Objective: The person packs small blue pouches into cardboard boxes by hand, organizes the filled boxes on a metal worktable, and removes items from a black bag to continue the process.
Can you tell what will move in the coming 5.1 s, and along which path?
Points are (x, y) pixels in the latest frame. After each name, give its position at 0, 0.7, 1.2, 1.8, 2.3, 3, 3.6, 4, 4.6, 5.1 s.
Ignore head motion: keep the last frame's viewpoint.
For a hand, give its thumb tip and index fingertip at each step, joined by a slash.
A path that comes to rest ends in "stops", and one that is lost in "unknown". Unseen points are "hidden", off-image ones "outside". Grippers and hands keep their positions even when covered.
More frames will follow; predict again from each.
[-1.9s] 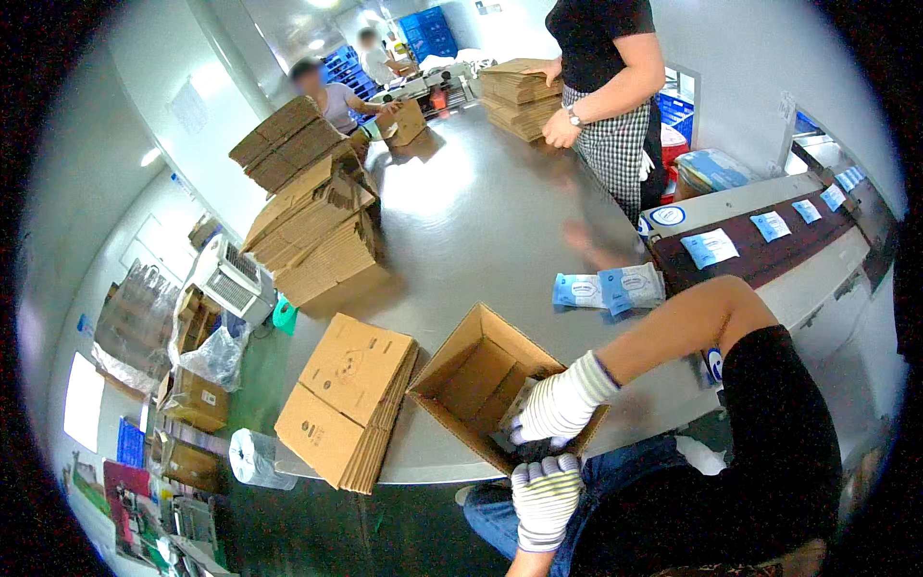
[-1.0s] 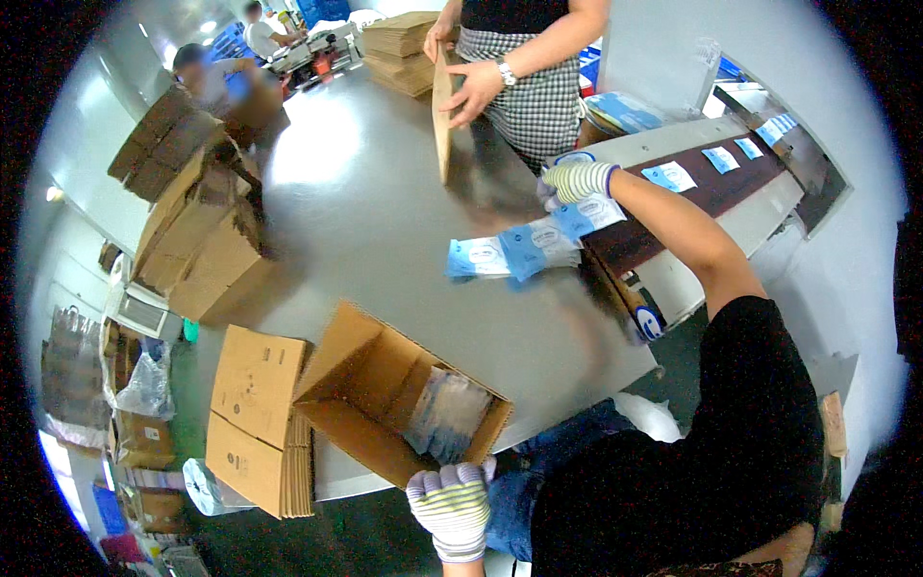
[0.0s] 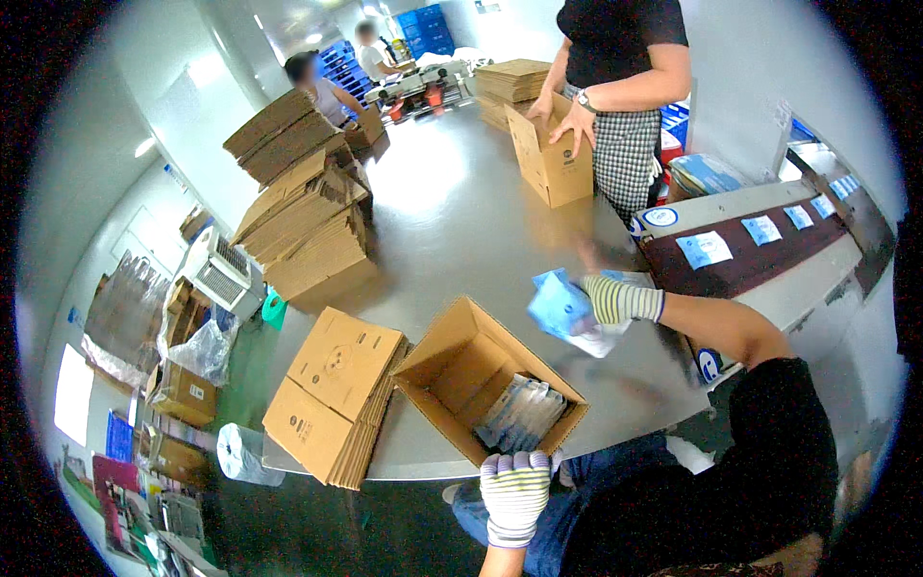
brown cardboard box: (487, 384) (504, 375) (417, 382) (469, 401) (498, 384) (520, 382) (506, 406) (479, 369) (505, 344) (522, 376)
bunch of blue pouches: (522, 414) (546, 411) hidden hidden hidden hidden hidden hidden hidden hidden
bunch of blue pouches: (574, 310) (494, 392) hidden hidden hidden hidden hidden hidden hidden hidden
bunch of blue pouches: hidden hidden (549, 245) (549, 245) (615, 345) (532, 274) (452, 368) (472, 344) (491, 322) hidden
left hand: (553, 453)/(535, 463) (569, 446)/(557, 453) (495, 434)/(473, 456) (539, 458)/(514, 476) (561, 447)/(539, 465) (513, 355)/(506, 349) (515, 378)/(507, 375) (503, 380)/(494, 382) (477, 395)/(439, 358) (488, 425)/(464, 397)
right hand: (577, 334)/(566, 301) (527, 409)/(513, 396) (528, 209)/(518, 176) (607, 257)/(596, 249) (619, 366)/(630, 336) (545, 319)/(528, 263) (484, 369)/(462, 343) (482, 338)/(464, 332) (522, 356)/(524, 350) (561, 473)/(557, 439)

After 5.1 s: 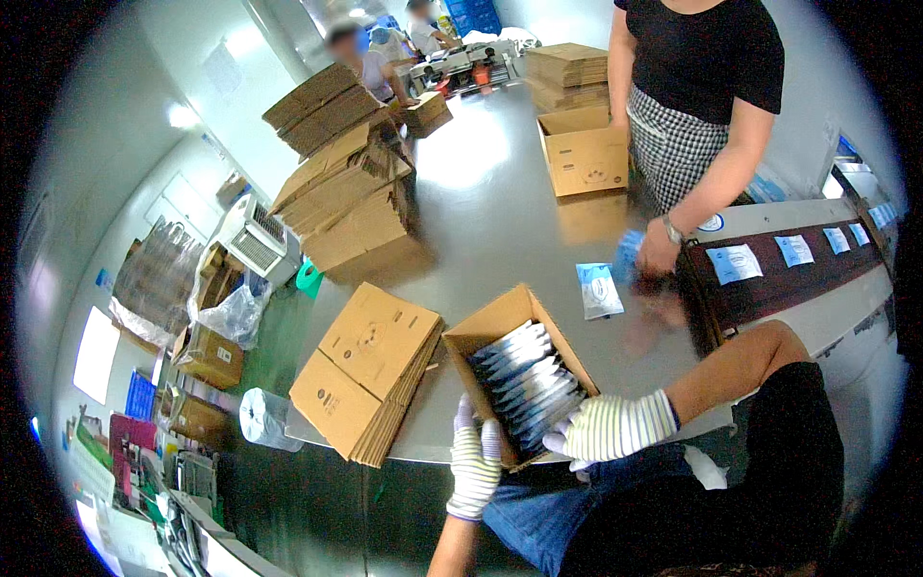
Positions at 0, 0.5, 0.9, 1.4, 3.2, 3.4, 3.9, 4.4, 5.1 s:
brown cardboard box: (522, 375) (523, 205) (421, 136) stops
brown cardboard box: (363, 369) (363, 369) (400, 407) (397, 402) (503, 423) (508, 435) (486, 387) (521, 412) (505, 403)
left hand: (489, 424)/(465, 396) (485, 454)/(468, 432) (410, 487)/(379, 466) (419, 478)/(408, 461) (504, 451)/(498, 438) (524, 457)/(521, 438) (472, 467)/(451, 451) (458, 487)/(462, 474) (512, 463)/(505, 465)
right hand: (561, 472)/(558, 438) (519, 278)/(509, 240) (583, 455)/(575, 426) (581, 445)/(578, 417) (516, 386)/(513, 340) (529, 390)/(529, 364) (523, 389)/(527, 329) (532, 468)/(534, 434) (532, 383)/(533, 383)

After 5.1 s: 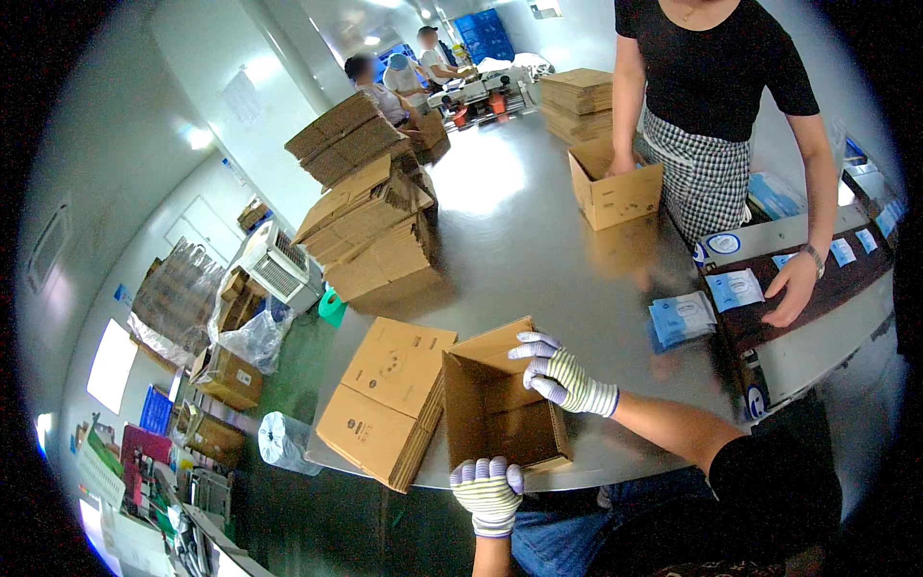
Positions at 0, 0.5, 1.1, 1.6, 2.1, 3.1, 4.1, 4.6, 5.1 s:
brown cardboard box: (505, 404) (506, 400) (503, 400) (497, 398) (475, 393) (370, 410) (462, 392) (493, 368) (481, 373)
bunch of blue pouches: hidden hidden (689, 322) (689, 322) (689, 322) (689, 322) (613, 373) (497, 403) (514, 434)
left hand: (512, 463)/(504, 466) (514, 462)/(507, 459) (510, 463)/(503, 457) (511, 462)/(496, 472) (507, 447)/(486, 459) (416, 463)/(397, 481) (500, 449)/(476, 462) (550, 437)/(528, 449) (540, 452)/(533, 452)
right hand: (532, 384)/(532, 383) (536, 381)/(535, 382) (532, 379)/(535, 383) (523, 373)/(527, 380) (495, 353)/(488, 341) (569, 208)/(562, 197) (607, 401)/(588, 374) (524, 406)/(495, 380) (517, 433)/(487, 420)

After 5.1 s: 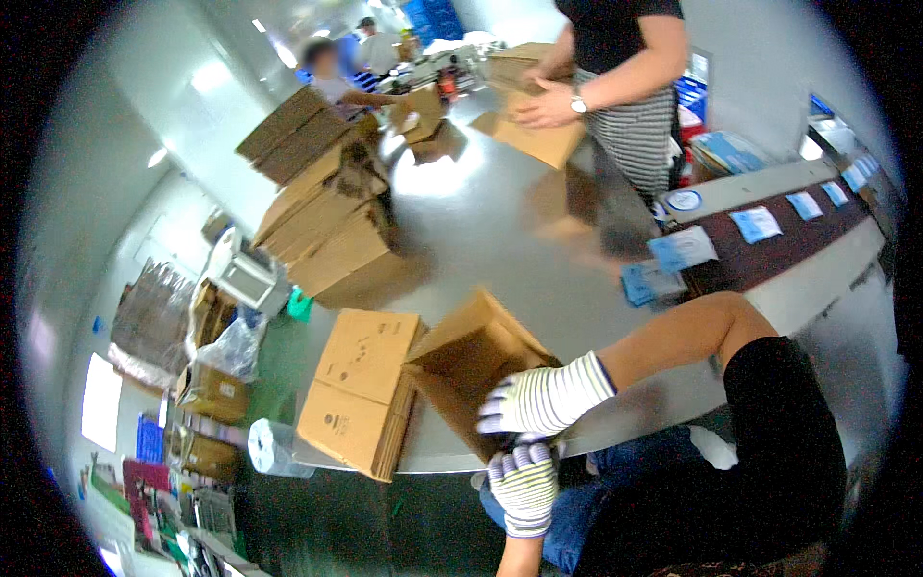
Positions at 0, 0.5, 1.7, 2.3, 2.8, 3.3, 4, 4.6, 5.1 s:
brown cardboard box: (483, 372) (471, 383) (467, 388) (463, 377) (466, 378) (445, 383) stops
bunch of blue pouches: (516, 433) (531, 408) (521, 412) (508, 416) hidden hidden hidden hidden hidden
bunch of blue pouches: (652, 281) (652, 281) (633, 306) (589, 288) (447, 409) hidden hidden hidden hidden
left hand: (541, 451)/(534, 451) (525, 443)/(504, 461) (535, 448)/(512, 459) (534, 447)/(512, 458) (532, 462)/(519, 457) (507, 444)/(484, 457) stops
right hand: (518, 432)/(489, 420) (619, 324)/(615, 303) (639, 328)/(636, 305) (594, 338)/(577, 315) (504, 407)/(467, 387) (584, 291)/(577, 253) (638, 237)/(637, 212) (639, 232)/(641, 213) (636, 246)/(622, 228)

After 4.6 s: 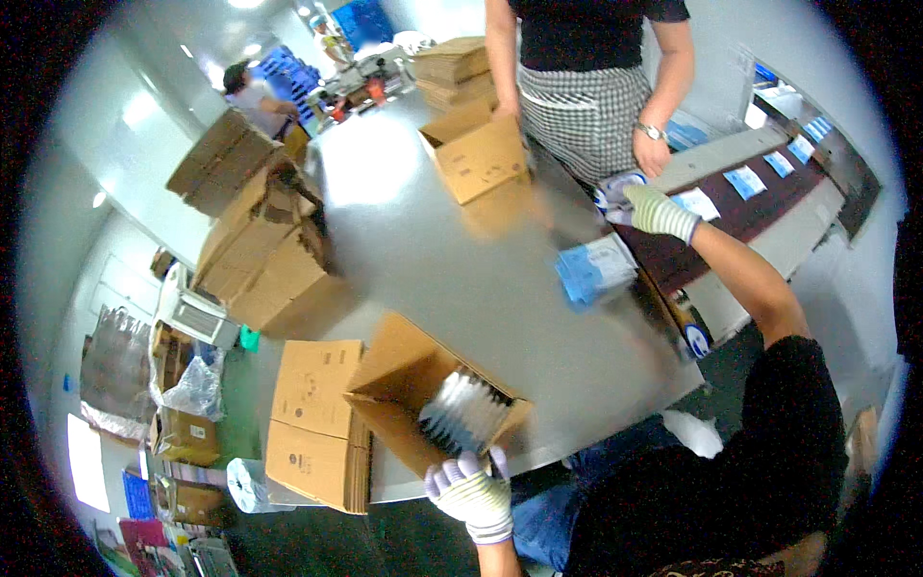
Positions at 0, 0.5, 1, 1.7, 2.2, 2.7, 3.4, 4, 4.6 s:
brown cardboard box: (433, 397) (434, 394) (434, 401) (433, 411) (433, 410) (432, 408) (423, 412) (421, 416) (360, 209)
bunch of blue pouches: (596, 270) (596, 270) (605, 312) (574, 358) (574, 362) (572, 359) (538, 335) (421, 380) hidden
left hand: (496, 443)/(476, 457) (498, 441)/(477, 460) (501, 442)/(481, 461) (505, 445)/(486, 464) (506, 444)/(486, 465) (505, 443)/(484, 463) (502, 442)/(482, 459) (504, 456)/(478, 462) (488, 456)/(451, 451)
right hand: (616, 217)/(617, 197) (614, 230)/(599, 212) (613, 324)/(597, 279) (576, 385)/(564, 350) (591, 385)/(569, 335) (585, 380)/(565, 336) (552, 364)/(537, 321) (463, 426)/(435, 398) (361, 377)/(352, 332)

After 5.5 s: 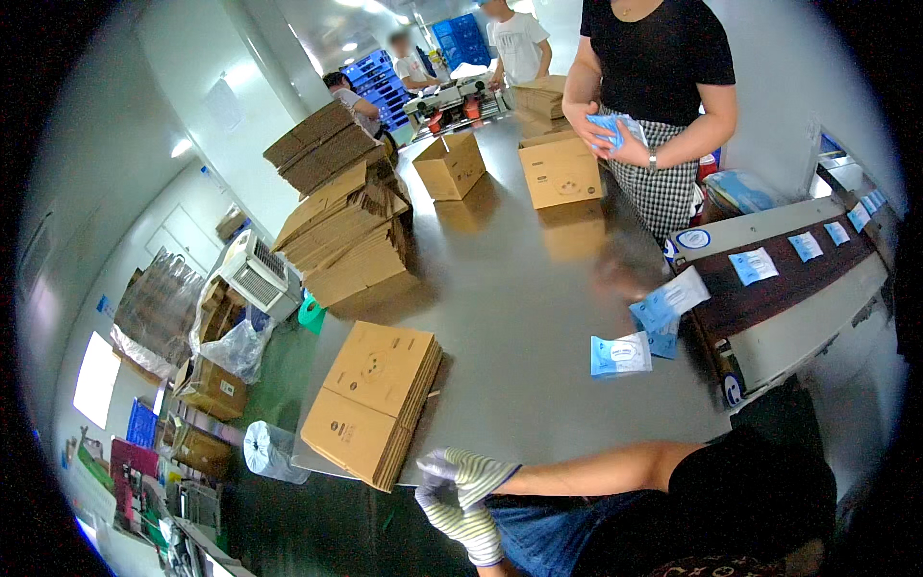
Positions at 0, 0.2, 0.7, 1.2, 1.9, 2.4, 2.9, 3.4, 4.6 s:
left hand: (438, 485)/(432, 474) (417, 499)/(398, 489) (400, 548)/(350, 522) outside outside outside unknown
right hand: (421, 476)/(415, 475) (397, 495)/(398, 486) (427, 510)/(398, 492) outside outside outside outside outside outside

